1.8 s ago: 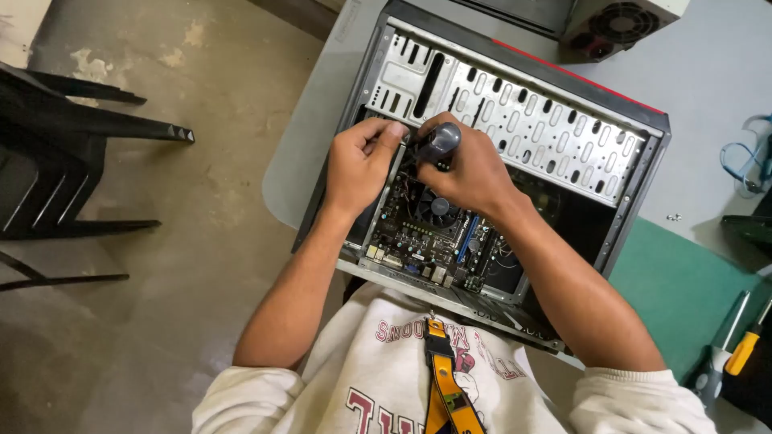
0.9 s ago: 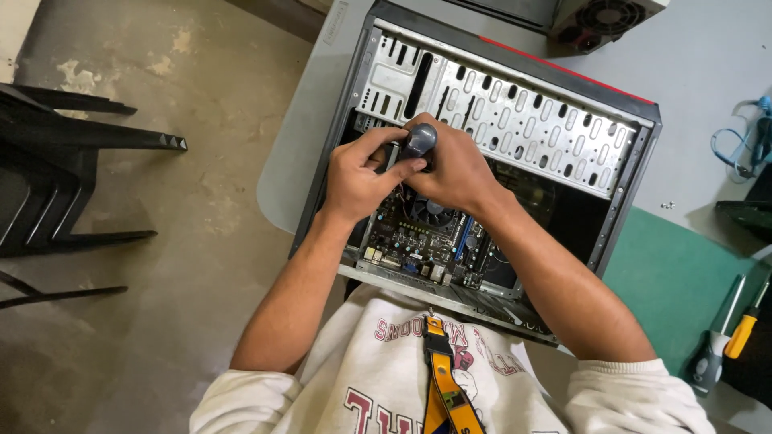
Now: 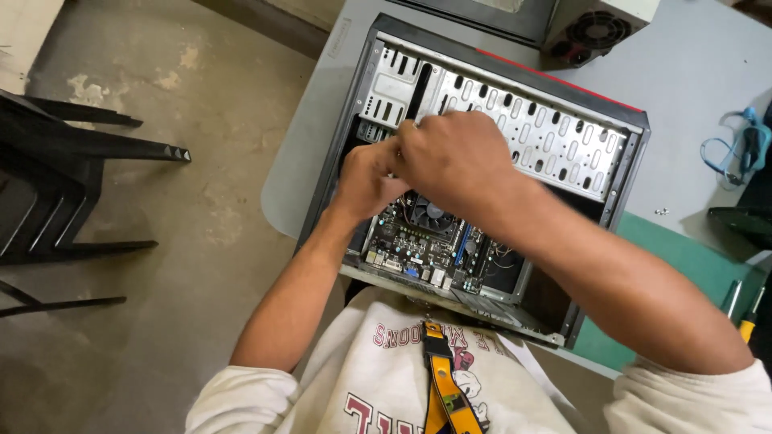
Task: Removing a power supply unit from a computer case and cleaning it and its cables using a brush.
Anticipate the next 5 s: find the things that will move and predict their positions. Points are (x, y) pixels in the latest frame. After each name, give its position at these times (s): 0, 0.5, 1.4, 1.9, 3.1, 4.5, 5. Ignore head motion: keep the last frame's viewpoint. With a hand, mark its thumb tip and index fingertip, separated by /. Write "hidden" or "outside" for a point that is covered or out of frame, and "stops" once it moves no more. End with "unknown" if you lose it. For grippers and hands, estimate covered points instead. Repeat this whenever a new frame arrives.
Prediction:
long screwdriver with black and clear handle: (402, 154) (402, 154) hidden hidden (589, 257) (563, 232) (392, 232)
left hand: (419, 166)/(397, 175) (418, 162)/(418, 150) (380, 169)/(379, 158) (364, 190)/(375, 176) (421, 204)/(435, 196) (367, 183)/(380, 177) (357, 206)/(363, 199)
right hand: (403, 152)/(420, 151) (411, 147)/(419, 141) (413, 144)/(418, 149) (425, 144)/(430, 149) (630, 287)/(634, 255) (636, 246)/(646, 210) (390, 241)/(379, 216)

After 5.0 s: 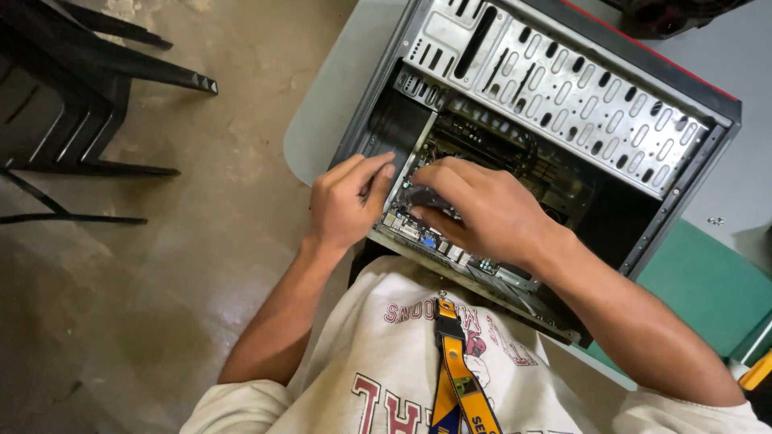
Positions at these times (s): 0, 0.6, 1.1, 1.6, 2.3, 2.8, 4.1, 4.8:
long screwdriver with black and clear handle: (422, 200) (389, 209) hidden hidden hidden hidden (691, 315) (656, 321)
left hand: (388, 166)/(395, 159) (394, 220)/(404, 182) (384, 224)/(375, 210) (378, 218)/(377, 209) (382, 226)/(389, 213) (382, 222)/(395, 201) (448, 180)/(462, 174) (480, 236)/(486, 222)
right hand: (418, 209)/(411, 180) (389, 220)/(412, 197) (381, 216)/(411, 211) (372, 228)/(378, 207) (380, 225)/(373, 207) (392, 214)/(390, 197) outside/(741, 354) (752, 379)/(760, 354)

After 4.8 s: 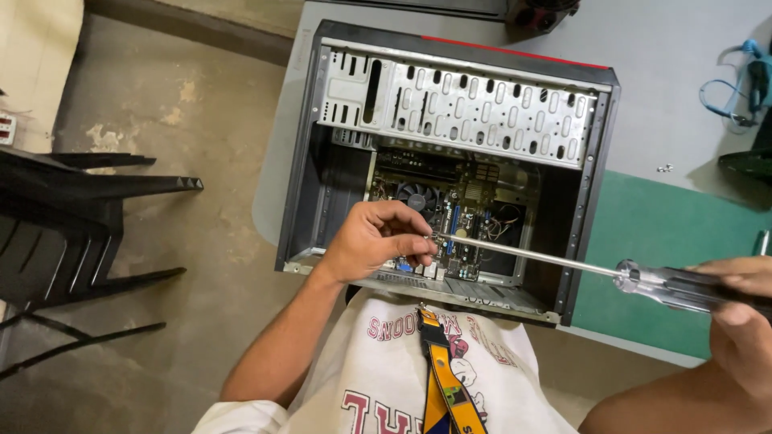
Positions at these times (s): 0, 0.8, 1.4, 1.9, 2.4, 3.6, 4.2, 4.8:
long screwdriver with black and clear handle: (630, 277) (612, 286) (606, 285) (613, 280) (598, 207) (560, 181) (534, 187) (519, 178)
left hand: (425, 247)/(428, 234) (429, 275)/(417, 260) (433, 268)/(419, 255) (442, 267)/(429, 257) (447, 243)/(481, 221) (458, 244)/(485, 210) (463, 240)/(484, 212) (464, 247)/(480, 220)
right hand: (731, 307)/(729, 280) (710, 305)/(704, 282) (703, 307)/(699, 283) (704, 312)/(715, 255) (633, 209)/(663, 195) (571, 181)/(587, 171) (535, 197)/(558, 186) (559, 188)/(535, 167)

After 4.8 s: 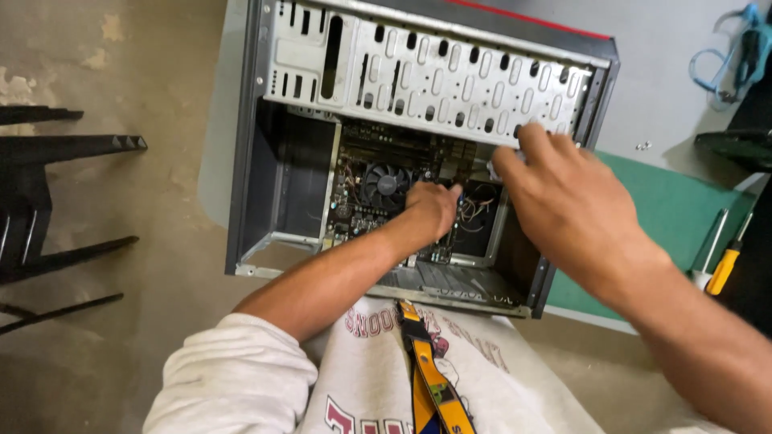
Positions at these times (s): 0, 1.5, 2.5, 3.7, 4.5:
long screwdriver with black and clear handle: (495, 171) (497, 179) hidden (582, 214) (638, 318)
open computer case: (420, 151) (420, 151) (420, 151) (397, 152) (417, 184)
left hand: (433, 226)/(451, 196) (443, 208)/(458, 191) (443, 205)/(466, 185) (272, 120)/(240, 107) (481, 253)/(490, 236)
right hand: (537, 185)/(513, 160) (529, 185)/(517, 180) unknown

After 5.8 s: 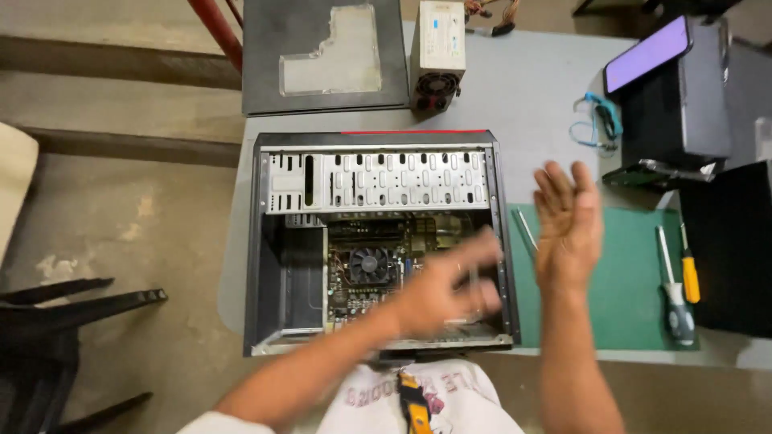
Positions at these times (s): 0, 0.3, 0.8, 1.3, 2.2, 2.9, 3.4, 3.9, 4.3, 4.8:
long screwdriver with black and clear handle: (531, 239) (558, 287) (653, 271) stops
open computer case: (380, 244) (380, 244) (424, 248) (397, 231) (379, 242) stops
grey power supply unit with cables: (439, 55) (439, 55) (449, 61) (499, 27) (619, 260) (598, 288) (597, 305) (596, 305) (594, 295) (597, 274)
blue and yellow paintbrush: hidden hidden (702, 233) (702, 233) (636, 269) (669, 354) (729, 383) (720, 338) (721, 284) (755, 292)
left hand: (495, 293)/(494, 241) (441, 83)/(416, 58) (468, 54)/(411, 8) (501, 17)/outside (610, 267)/(532, 206) (600, 318)/(562, 251) (598, 353)/(564, 277) (596, 350)/(560, 274) (592, 344)/(555, 274) (587, 302)/(574, 240)
right hand: (587, 204)/(577, 169) (569, 294)/(570, 295) (534, 322)/(521, 291) (494, 303)/(489, 271) (578, 272)/(588, 274) (604, 309)/(595, 314) (638, 345)/(628, 331) (622, 303)/(615, 294) (637, 276)/(634, 270) (669, 279)/(658, 268)

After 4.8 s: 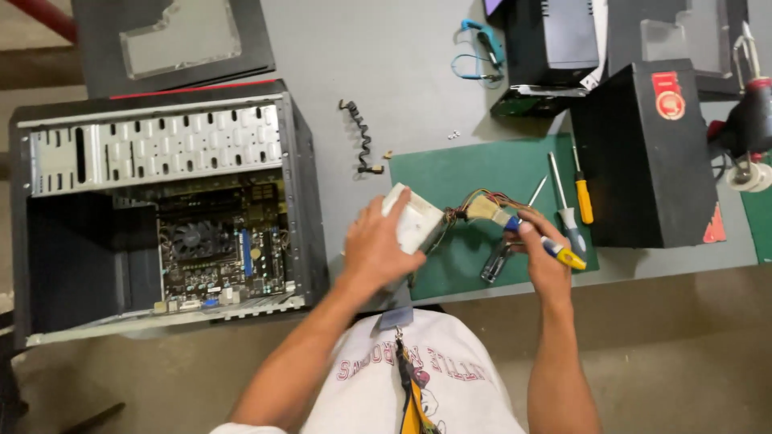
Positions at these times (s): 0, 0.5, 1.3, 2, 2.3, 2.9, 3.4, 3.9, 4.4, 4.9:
grey power supply unit with cables: (408, 227) (406, 236) (410, 230) (411, 233) (408, 235) (409, 242) (418, 236) (413, 242) (406, 247) (405, 248)
blue and yellow paintbrush: (526, 230) (497, 202) (457, 206) (452, 194) (457, 193) (463, 204) (477, 205) (469, 209) (385, 197) (338, 191)
left hand: (419, 258)/(407, 190) (405, 270)/(433, 217) (418, 264)/(446, 211) (423, 271)/(450, 220) (420, 275)/(450, 223) (421, 279)/(452, 233) (430, 272)/(457, 229) (428, 274)/(452, 236) (445, 268)/(456, 255) (447, 270)/(458, 251)
right hand: (523, 225)/(518, 214) (467, 213)/(469, 212) (465, 229)/(473, 221) (454, 209)/(458, 207) (455, 212)/(458, 211) (458, 212)/(463, 212) (481, 198)/(476, 202) (485, 184)/(480, 198) (412, 175)/(416, 195) (366, 194)/(379, 204)

